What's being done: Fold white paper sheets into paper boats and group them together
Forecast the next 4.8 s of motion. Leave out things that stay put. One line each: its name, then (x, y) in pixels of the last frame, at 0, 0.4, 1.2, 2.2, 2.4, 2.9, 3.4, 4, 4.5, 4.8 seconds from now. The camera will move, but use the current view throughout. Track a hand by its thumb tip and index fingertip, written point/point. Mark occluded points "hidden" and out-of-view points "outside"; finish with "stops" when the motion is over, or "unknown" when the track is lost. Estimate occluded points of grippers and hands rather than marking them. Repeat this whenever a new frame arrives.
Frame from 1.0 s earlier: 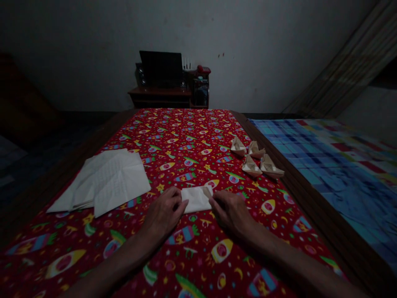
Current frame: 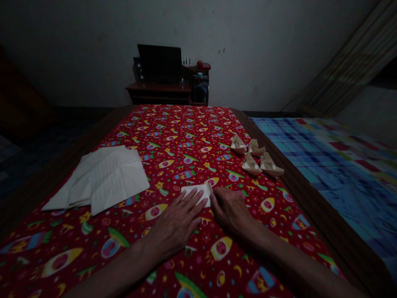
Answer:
folded white paper sheet: (197, 195) (197, 195) (197, 197) (201, 189) (206, 184) (200, 191) (202, 191) stops
left hand: (199, 220)/(208, 202) (199, 220)/(209, 203) (180, 224)/(192, 208) (180, 202)/(188, 188) (178, 203)/(185, 184) (189, 217)/(194, 215) (192, 200)/(188, 207) (193, 198)/(187, 201) stops
right hand: (213, 196)/(216, 204) (212, 197)/(214, 202) (220, 223)/(211, 206) (215, 197)/(219, 202) (225, 194)/(218, 194) (207, 210)/(206, 210) (214, 203)/(214, 207) (218, 198)/(214, 199) (213, 215)/(205, 207) (212, 215)/(204, 207)

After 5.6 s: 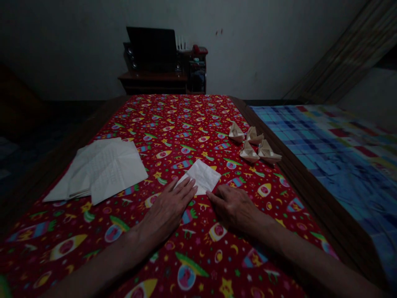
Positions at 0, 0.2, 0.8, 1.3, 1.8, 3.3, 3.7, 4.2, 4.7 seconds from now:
folded white paper sheet: (200, 178) (199, 178) (200, 179) (201, 187) (200, 185) (193, 181) (194, 181) (197, 181) (198, 181)
left hand: (181, 203)/(199, 190) (180, 205)/(198, 191) (183, 200)/(200, 189) (181, 202)/(199, 190) (173, 206)/(197, 191) (181, 210)/(200, 195) (178, 215)/(202, 198) (177, 217)/(201, 198) (181, 214)/(201, 198)
right hand: (216, 202)/(209, 198) (219, 205)/(212, 199) (214, 175)/(211, 164) (216, 212)/(209, 202) (209, 202)/(203, 201) (202, 182)/(207, 185) (206, 176)/(207, 178) (216, 212)/(207, 191) (207, 208)/(201, 193)

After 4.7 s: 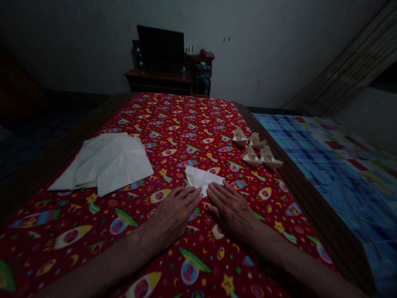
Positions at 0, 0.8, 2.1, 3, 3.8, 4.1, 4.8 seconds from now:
left hand: (185, 212)/(205, 197) (197, 181)/(202, 166) (197, 182)/(202, 171) (191, 175)/(190, 179) (194, 197)/(208, 186) (197, 204)/(204, 186) (194, 181)/(195, 166)
right hand: (210, 207)/(205, 193) (211, 185)/(217, 179) (213, 185)/(215, 184) (213, 191)/(210, 189) (215, 195)/(209, 191) (224, 204)/(210, 190) (216, 187)/(221, 178)

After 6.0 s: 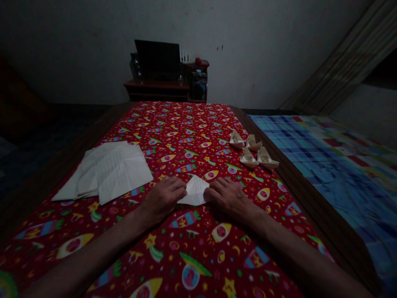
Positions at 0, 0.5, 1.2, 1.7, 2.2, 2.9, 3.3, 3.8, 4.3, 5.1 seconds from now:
folded white paper sheet: (195, 191) (197, 187) (198, 187) (198, 186) (196, 184) (194, 187) (190, 186) (190, 183) (192, 180) (191, 191)
left hand: (182, 196)/(186, 198) (184, 192)/(179, 200) (187, 195)/(199, 187) (195, 215)/(203, 193) (194, 216)/(199, 195) (172, 208)/(179, 197) (171, 196)/(177, 190) (182, 191)/(182, 174) (192, 188)/(198, 172) (179, 189)/(192, 182)
right hand: (210, 197)/(208, 197) (214, 190)/(214, 195) (212, 186)/(216, 191) (213, 186)/(217, 191) (207, 208)/(197, 195) (210, 198)/(207, 196) (199, 197)/(198, 196) (201, 191)/(198, 188) (203, 185)/(199, 178) (203, 191)/(197, 185)

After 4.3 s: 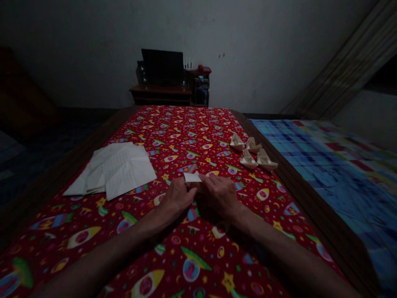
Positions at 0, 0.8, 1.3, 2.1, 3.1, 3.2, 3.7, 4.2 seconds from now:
folded white paper sheet: (193, 179) (192, 190) (195, 193) stops
left hand: (193, 187)/(199, 171) (181, 187)/(193, 181) (193, 203)/(191, 204) (187, 200)/(198, 184) (187, 195)/(183, 197) (186, 196)/(184, 197) (184, 196)/(182, 199) (181, 194)/(179, 198)
right hand: (204, 184)/(200, 177) (203, 190)/(198, 185) (205, 196)/(205, 191) (201, 200)/(198, 197) (203, 189)/(206, 194) stops

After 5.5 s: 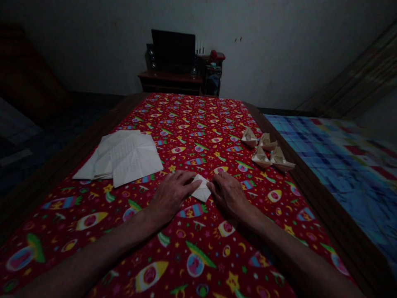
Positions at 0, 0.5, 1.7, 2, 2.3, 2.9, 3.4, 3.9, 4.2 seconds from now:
left hand: (192, 191)/(203, 182) (184, 197)/(204, 185) (176, 190)/(188, 182) (194, 180)/(198, 168) (201, 175)/(205, 161) (199, 185)/(204, 165) (200, 196)/(203, 194) (201, 203)/(203, 201) (197, 200)/(199, 192)
right hand: (211, 183)/(214, 188) (214, 188)/(212, 190) (213, 191)/(214, 192) (213, 189)/(215, 194) (201, 195)/(203, 191) (214, 179)/(213, 182) (212, 189)/(206, 186) (213, 190)/(205, 187) (211, 195)/(205, 190)

